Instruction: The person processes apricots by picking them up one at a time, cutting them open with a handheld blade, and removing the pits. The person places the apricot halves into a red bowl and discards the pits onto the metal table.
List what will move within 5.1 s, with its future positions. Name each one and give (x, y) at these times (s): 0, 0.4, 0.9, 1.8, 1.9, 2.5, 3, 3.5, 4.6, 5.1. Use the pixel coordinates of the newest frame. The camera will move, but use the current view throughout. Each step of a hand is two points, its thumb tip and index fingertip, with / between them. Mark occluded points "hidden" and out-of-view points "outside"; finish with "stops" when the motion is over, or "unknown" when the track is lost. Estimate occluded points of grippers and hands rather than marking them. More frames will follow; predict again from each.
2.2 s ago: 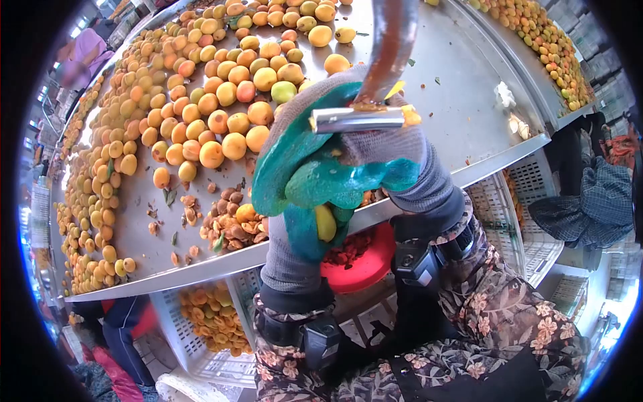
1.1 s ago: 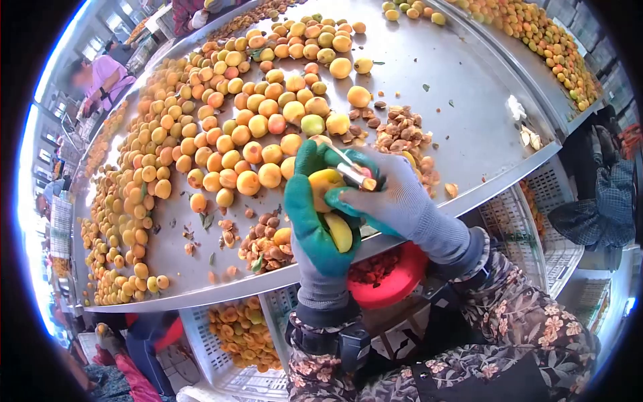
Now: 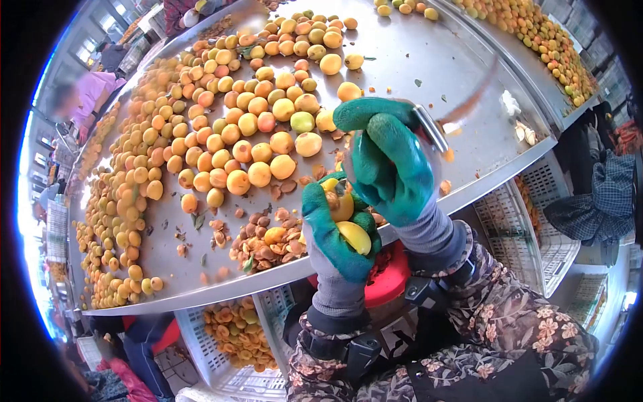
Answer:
curved knife with red handle: (430, 129) (405, 118) (396, 121) (363, 216) (428, 144) (322, 198) (353, 143) (394, 120) (449, 108) (378, 170)
yellow apricot: (344, 213) (348, 215) (365, 223) (301, 204) (289, 200) (310, 224) (287, 199) (176, 329) hidden hidden
green apricot: (302, 123) (302, 123) (302, 123) (302, 123) (302, 123) (302, 123) (302, 123) (302, 123) (334, 120) (343, 216)
left hand: (363, 214)/(321, 180) (357, 207)/(328, 183) (346, 192)/(364, 181) (313, 202)/(307, 178) (308, 203)/(269, 168) (331, 213)/(290, 175) (254, 194)/(278, 172) (149, 330)/(152, 300) (336, 139)/(322, 112) (368, 226)/(337, 174)
right hand: (359, 165)/(363, 118) (360, 140)/(344, 118) (374, 150)/(341, 121) (311, 213)/(299, 183) (369, 135)/(345, 113) (320, 209)/(298, 175) (341, 150)/(349, 136) (379, 141)/(374, 119) (442, 117)/(424, 102) (377, 232)/(359, 208)

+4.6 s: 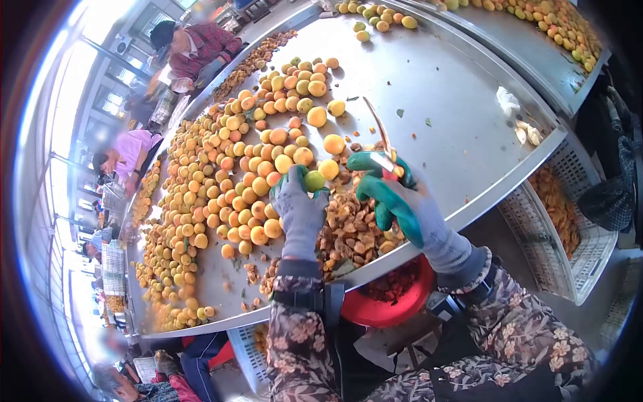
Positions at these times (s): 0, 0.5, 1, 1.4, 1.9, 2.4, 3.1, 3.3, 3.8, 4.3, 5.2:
curved knife with red handle: (386, 164) (324, 237) (306, 261) (307, 273) (308, 272) (315, 230) (336, 260) (337, 260) (322, 268) (326, 263) (312, 248)
green apricot: (314, 181) (303, 271) (281, 270) (297, 275) (292, 279) (277, 270) (289, 268) (288, 269) (281, 274) (293, 267) (281, 244)
left hand: (323, 194)/(305, 175) (324, 277)/(289, 247) (291, 279)/(271, 254) (303, 287)/(288, 259) (295, 292)/(288, 262) (286, 280)/(271, 259) (301, 277)/(289, 265) (301, 282)/(290, 269) (294, 283)/(273, 254) (309, 277)/(288, 270) (280, 255)/(281, 235)
right hand: (374, 179)/(362, 165) (329, 282)/(315, 265) (300, 266)/(294, 249) (306, 276)/(294, 256) (307, 280)/(296, 260) (320, 231)/(313, 217) (341, 262)/(325, 243) (340, 260)/(328, 243) (327, 269)/(316, 253) (326, 258)/(315, 246) (316, 247)/(310, 230)

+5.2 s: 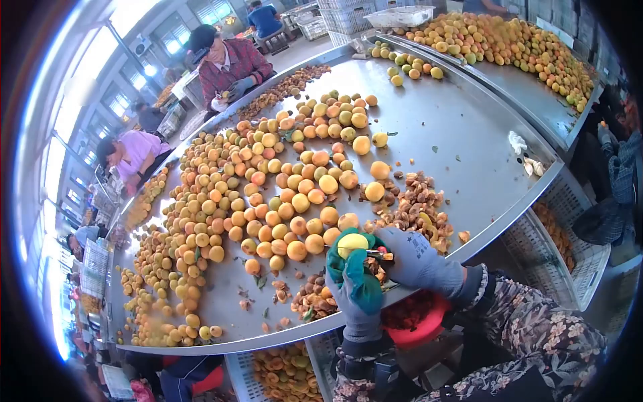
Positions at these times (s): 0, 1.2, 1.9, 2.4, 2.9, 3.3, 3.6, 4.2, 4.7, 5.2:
curved knife with red handle: (376, 254) (359, 245) (382, 220) (386, 227) (396, 244) (438, 185) (422, 200) (372, 238) (445, 199) (433, 197)
green apricot: (353, 246) (337, 241) (362, 241) (372, 230) (382, 218) (389, 209) (383, 228) (336, 258) (383, 278) (386, 273)
left hand: (359, 254)/(353, 237) (349, 253)/(342, 240) (365, 247)/(358, 232) (383, 246)/(372, 235) (376, 233)/(383, 229) (352, 207)/(383, 203) (345, 229)/(377, 210) (343, 255)/(324, 230) (344, 260)/(397, 263) (377, 257)/(388, 249)
right hand: (379, 254)/(376, 236) (360, 256)/(363, 243) (368, 228)/(365, 227) (377, 233)/(379, 238) (393, 251)/(405, 244) (427, 187)/(415, 190) (408, 218)/(391, 213) (364, 262)/(351, 238) (443, 198)/(398, 197) (389, 221)/(388, 199)

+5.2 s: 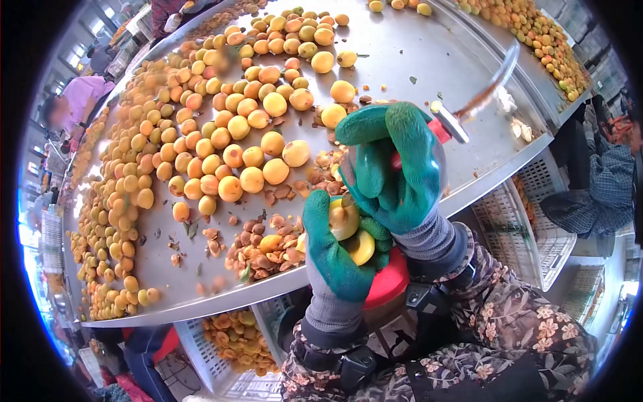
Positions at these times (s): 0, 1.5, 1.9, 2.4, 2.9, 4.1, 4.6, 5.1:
curved knife with red handle: (449, 123) (398, 113) (364, 123) (423, 88) (293, 190) (324, 160) (309, 210) (318, 178)
green apricot: (349, 229) (330, 197) (321, 199) (309, 201) hidden hidden (298, 198) (250, 246)
left hand: (338, 206)/(352, 194) (331, 186)/(316, 166) (320, 175)/(339, 162) (290, 187)/(311, 172) (301, 195)/(304, 179) (291, 182)/(297, 163) (285, 198)/(291, 165) (328, 188)/(325, 163)
right hand: (368, 151)/(371, 112) (374, 103)/(342, 116) (343, 137)/(327, 138) (376, 93)/(352, 93) (302, 205)/(306, 180) (314, 204)/(313, 180) (317, 224)/(311, 186) (327, 199)/(326, 176)

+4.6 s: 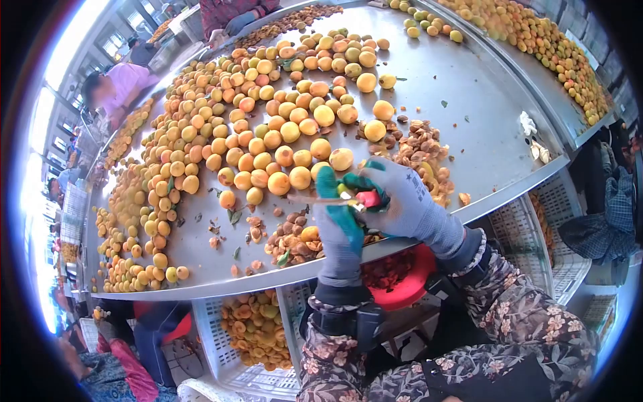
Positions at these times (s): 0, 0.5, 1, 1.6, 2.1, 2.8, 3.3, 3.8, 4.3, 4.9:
curved knife with red handle: (353, 201) (362, 178) (404, 146) (417, 149) (402, 159) (404, 172) (410, 181) (386, 199) (378, 231) (379, 241)
green apricot: (345, 190) (302, 223) (254, 260) hidden hidden hidden hidden hidden hidden hidden
small orange apricot: hidden hidden hidden hidden hidden (373, 208) (387, 218) (359, 220) (335, 223) (341, 238)
left hand: (335, 188)/(341, 164) (371, 183)/(368, 166) (223, 246)/(238, 219) (260, 182)/(250, 161) (276, 181)/(274, 165) (366, 222)/(356, 183) (397, 255)/(374, 196) (373, 236)/(353, 192) (343, 232)/(321, 198) (359, 246)/(347, 213)
right hand: (358, 213)/(356, 182) (367, 195)/(368, 177) (392, 162)/(395, 140) (420, 168)/(419, 155) (413, 177)/(413, 155) (403, 211)/(380, 188) (405, 226)/(386, 208) (389, 225)/(375, 202) (387, 235)/(376, 213) (388, 241)/(374, 221)

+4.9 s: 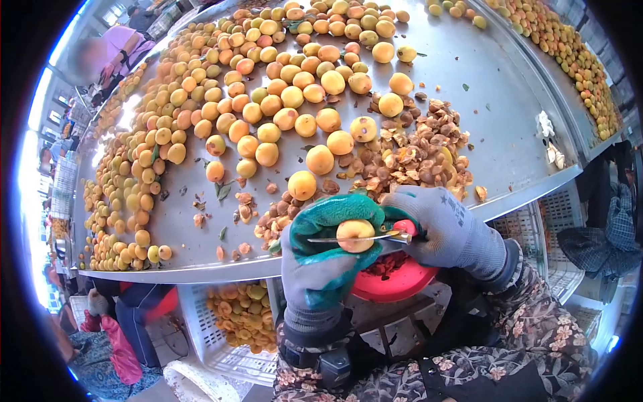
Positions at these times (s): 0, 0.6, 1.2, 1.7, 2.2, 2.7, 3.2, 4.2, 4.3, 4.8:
curved knife with red handle: (394, 236) (391, 210) (388, 201) (440, 190) (447, 170) (420, 200) (422, 207) (523, 159) (521, 163) (476, 122)
small orange apricot: (355, 235) (345, 204) (354, 189) (387, 198) (388, 182) (352, 188) (318, 195) (390, 206) (389, 206) (375, 193)
left hand: (377, 247)/(364, 203) (366, 223)/(335, 175) (353, 198)/(361, 172) (381, 205)/(373, 183) (390, 201)/(383, 183) (376, 202)/(355, 176) (309, 203)/(322, 177) (378, 191)/(383, 175) (371, 187)/(387, 177) (350, 177)/(386, 178)
right hand: (404, 236)/(390, 212) (407, 218)/(396, 187) (400, 204)/(403, 186) (427, 202)/(415, 168) (413, 187)/(393, 169) (390, 202)/(395, 170) (381, 230)/(376, 174) (476, 148)/(440, 116) (467, 151)/(431, 120) (438, 136)/(423, 98)

